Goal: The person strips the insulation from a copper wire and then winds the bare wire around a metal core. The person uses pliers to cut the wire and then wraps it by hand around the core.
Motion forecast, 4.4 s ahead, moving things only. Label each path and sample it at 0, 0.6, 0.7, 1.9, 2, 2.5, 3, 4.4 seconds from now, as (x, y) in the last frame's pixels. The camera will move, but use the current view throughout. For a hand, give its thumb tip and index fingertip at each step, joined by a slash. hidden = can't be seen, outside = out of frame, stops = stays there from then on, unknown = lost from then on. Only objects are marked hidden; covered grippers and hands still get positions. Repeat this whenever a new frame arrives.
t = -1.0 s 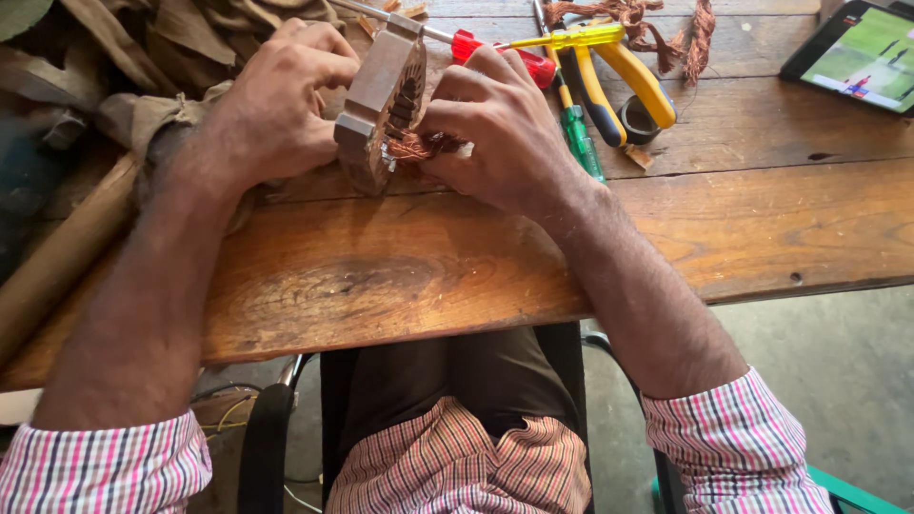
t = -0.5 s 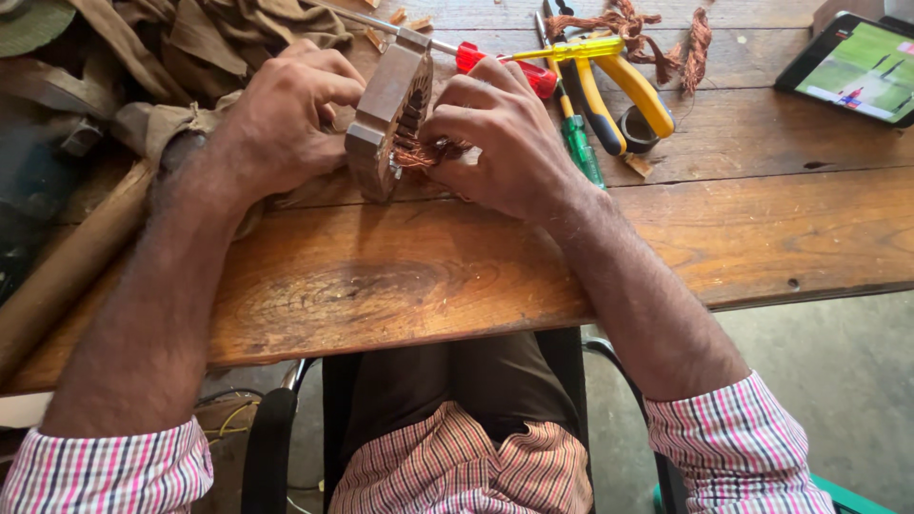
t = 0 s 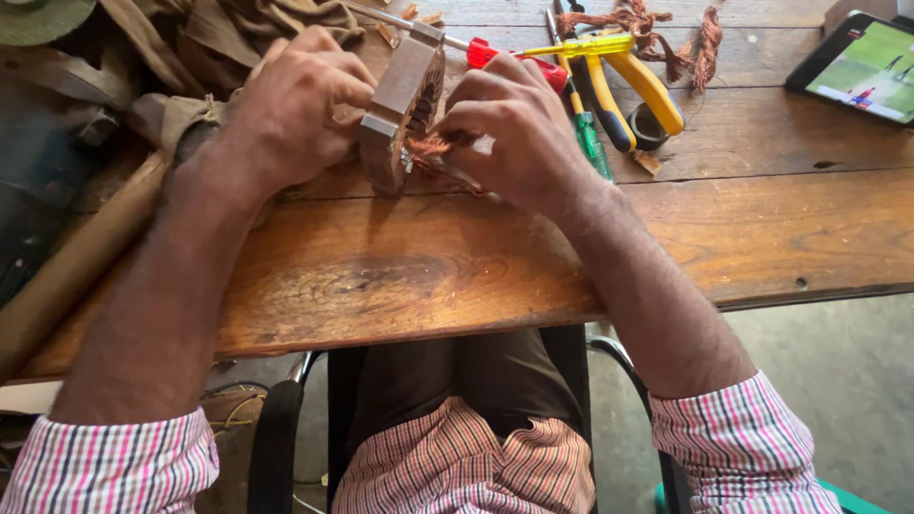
copper wire bundle: (431, 146) (443, 129) (445, 141) (435, 119) (436, 123) (434, 118) (431, 120) (437, 145)
left hand: (365, 130)/(388, 113) (377, 109)/(386, 108) (374, 117)/(393, 113) (422, 144)/(431, 116) (416, 139)/(426, 114) (411, 137)/(415, 103) (407, 131)/(411, 105) (404, 131)/(402, 100)
right hand: (449, 152)/(443, 132) (460, 140)/(449, 115) (463, 153)/(450, 123) (436, 137)/(432, 109) (433, 137)/(435, 110) (426, 135)/(434, 109) (435, 132)/(428, 106) (438, 156)/(423, 118)

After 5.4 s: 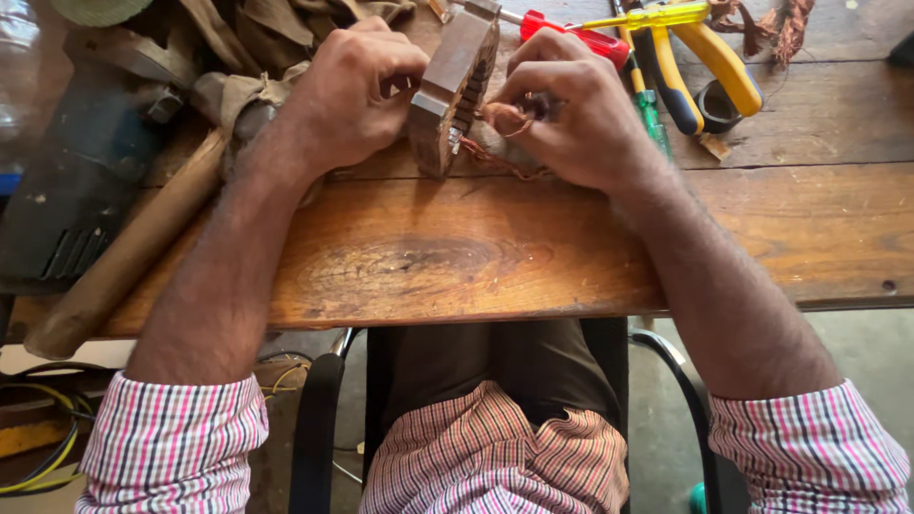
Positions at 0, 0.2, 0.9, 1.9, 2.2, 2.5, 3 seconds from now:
copper wire bundle: (507, 116) (508, 119) (501, 128) (500, 119) (489, 123) (494, 119) (509, 120)
left hand: (413, 91)/(427, 85) (411, 90)/(428, 81) (425, 87)/(427, 81) (426, 102)/(437, 90) (431, 107)/(448, 77) (445, 114)/(450, 79) (430, 89)/(451, 76)
right hand: (491, 121)/(500, 102) (494, 126)/(493, 103) (487, 138)/(482, 105) (484, 125)/(502, 95) (482, 123)/(497, 108) (481, 122)/(501, 107) (510, 120)/(502, 108)

